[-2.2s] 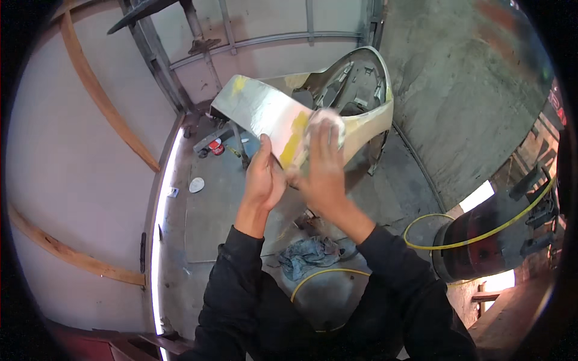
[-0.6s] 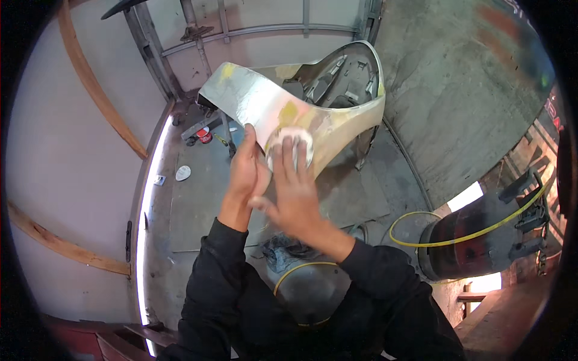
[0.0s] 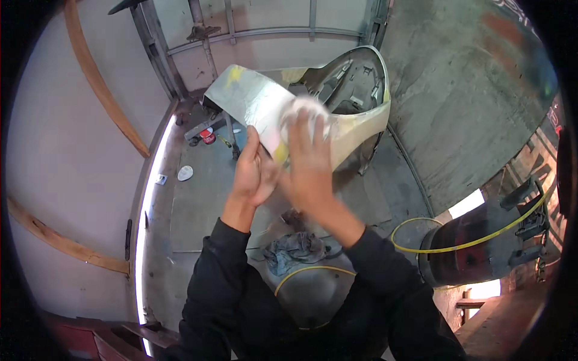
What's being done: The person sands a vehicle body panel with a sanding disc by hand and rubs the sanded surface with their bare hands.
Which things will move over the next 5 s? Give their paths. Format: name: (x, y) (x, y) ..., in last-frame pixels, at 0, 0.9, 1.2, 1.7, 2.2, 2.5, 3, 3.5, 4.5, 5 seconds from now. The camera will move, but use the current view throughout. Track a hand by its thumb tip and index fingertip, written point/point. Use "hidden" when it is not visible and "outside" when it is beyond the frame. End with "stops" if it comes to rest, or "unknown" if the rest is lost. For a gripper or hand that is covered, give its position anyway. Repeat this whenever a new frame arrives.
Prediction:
white body panel with yellow filler patches: (280, 116) (286, 117) (288, 115) (294, 108) (295, 119) (296, 123) (299, 105) (298, 95) (291, 104) (268, 108)
round white sanding disc: (305, 119) (316, 108) (317, 108) (303, 132) (291, 151) (287, 156) (302, 130) (324, 101) (269, 136) (289, 107)
left hand: (250, 124)/(281, 115) (252, 126)/(283, 117) (253, 126)/(284, 116) (247, 129)/(275, 119) (245, 130)/(278, 121) (246, 133)/(278, 123) (252, 126)/(283, 117) (265, 95)/(289, 98) (239, 93)/(260, 102) (247, 93)/(263, 105)
right hand: (267, 160)/(300, 114) (269, 164)/(304, 116) (265, 172)/(298, 125) (260, 175)/(290, 126) (259, 179)/(289, 132) (259, 188)/(286, 141) (261, 180)/(292, 133) (275, 159)/(308, 108) (258, 190)/(265, 130) (256, 178)/(272, 118)

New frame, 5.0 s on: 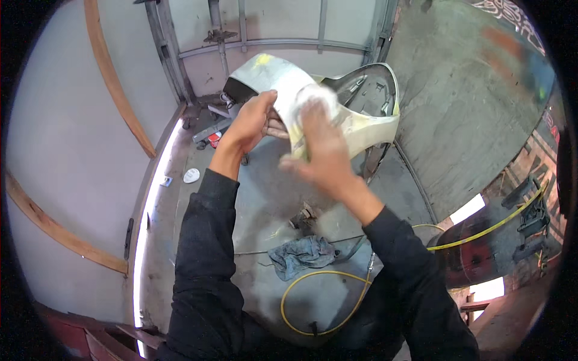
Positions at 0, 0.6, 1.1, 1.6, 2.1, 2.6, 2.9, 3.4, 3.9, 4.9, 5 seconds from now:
white body panel with yellow filler patches: (293, 106) (293, 106) (314, 103) (302, 117) (318, 99) (297, 117) (298, 119) (319, 105) (311, 120) (293, 122) (293, 123)
round white sanding disc: (316, 106) (321, 93) (296, 127) (327, 102) (311, 117) (320, 104) (322, 105) (306, 118) (279, 148) (314, 113) (315, 113)
left hand: (274, 91)/(287, 104) (277, 88)/(291, 105) (268, 87)/(283, 101) (277, 89)/(288, 105) (269, 92)/(279, 110) (279, 90)/(286, 109) (273, 92)/(280, 112) (266, 95)/(273, 115) (258, 97)/(266, 117) (267, 90)/(274, 111) (267, 91)/(274, 112)
right hand: (279, 173)/(299, 115) (292, 140)/(305, 97) (293, 154)/(291, 124) (319, 131)/(309, 105) (310, 135)/(306, 111) (315, 131)/(306, 110) (314, 132)/(306, 112) (314, 138)/(299, 118) (297, 160)/(281, 142) (311, 142)/(302, 117) (308, 144)/(299, 117)

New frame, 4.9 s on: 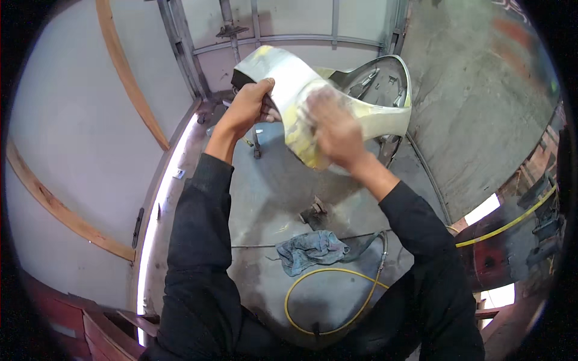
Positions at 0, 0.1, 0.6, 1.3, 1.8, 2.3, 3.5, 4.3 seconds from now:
white body panel with yellow filler patches: (300, 110) (299, 111) (327, 89) (323, 90) (312, 107) (327, 92) (303, 107) (279, 62)
round white sanding disc: (320, 101) (322, 100) (308, 103) (300, 110) (335, 90) (306, 105) (328, 90) (304, 49)
left hand: (273, 79)/(281, 99) (273, 80)/(281, 100) (274, 74)/(281, 96) (275, 75)/(285, 95) (282, 75)/(291, 96) (277, 78)/(286, 97) (272, 72)/(284, 78) (227, 33)/(245, 47)
right hand: (318, 131)/(308, 105) (314, 132)/(305, 104) (308, 139)/(292, 113) (312, 134)/(295, 109) (323, 120)/(314, 95) (313, 131)/(300, 107) (320, 117)/(316, 92) (290, 73)/(298, 53)

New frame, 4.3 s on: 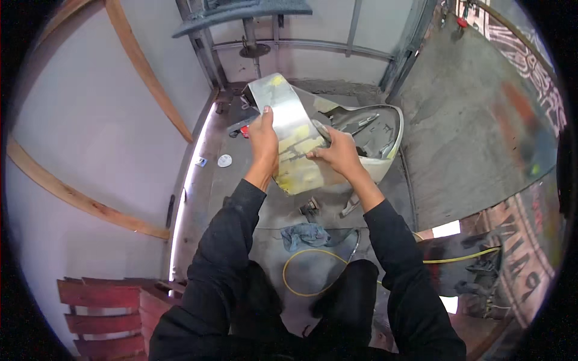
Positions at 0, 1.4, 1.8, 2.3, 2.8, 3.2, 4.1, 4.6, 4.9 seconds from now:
white body panel with yellow filler patches: (303, 141) (168, 92) (206, 145) (201, 185) (213, 179) (208, 209) (192, 207) (163, 199) (164, 206)
round white sanding disc: (322, 130) (200, 70) (226, 138) (212, 177) (212, 200) (218, 204) (201, 195) (162, 207) (167, 201)
left hand: (266, 107)/(279, 117) (149, 44)/(166, 57) (183, 95)/(200, 107) (183, 136)/(193, 149) (197, 162)/(215, 167) (201, 197)/(215, 190) (175, 179)/(185, 178) (148, 185)/(158, 186) (155, 181)/(162, 182)
right hand: (310, 153)/(317, 130) (156, 115)/(200, 78) (198, 163)/(225, 132) (199, 193)/(210, 164) (210, 216)/(204, 194) (217, 217)/(208, 197) (202, 211)/(193, 192) (168, 223)/(158, 205) (168, 215)/(162, 196)

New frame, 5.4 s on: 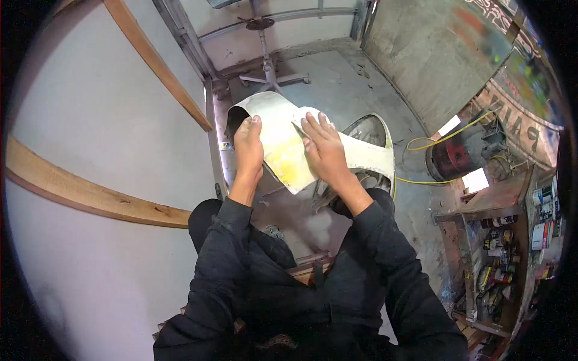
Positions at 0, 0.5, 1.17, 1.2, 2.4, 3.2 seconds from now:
white body panel with yellow filler patches: (293, 141) (294, 126) (303, 134) (301, 141) stops
round white sanding disc: (308, 122) (283, 147) (292, 143) (279, 157) (279, 160) (293, 155)
left hand: (255, 118)/(264, 118) (259, 124)/(274, 129) (260, 118)/(284, 119) (257, 119)/(281, 120) (254, 127)/(274, 126) (259, 129)/(279, 130)
right hand: (300, 148)/(296, 125) (286, 167)/(277, 143) (290, 162)/(283, 141) (282, 172)/(273, 153) (284, 168)/(274, 150) (290, 170)/(281, 152)

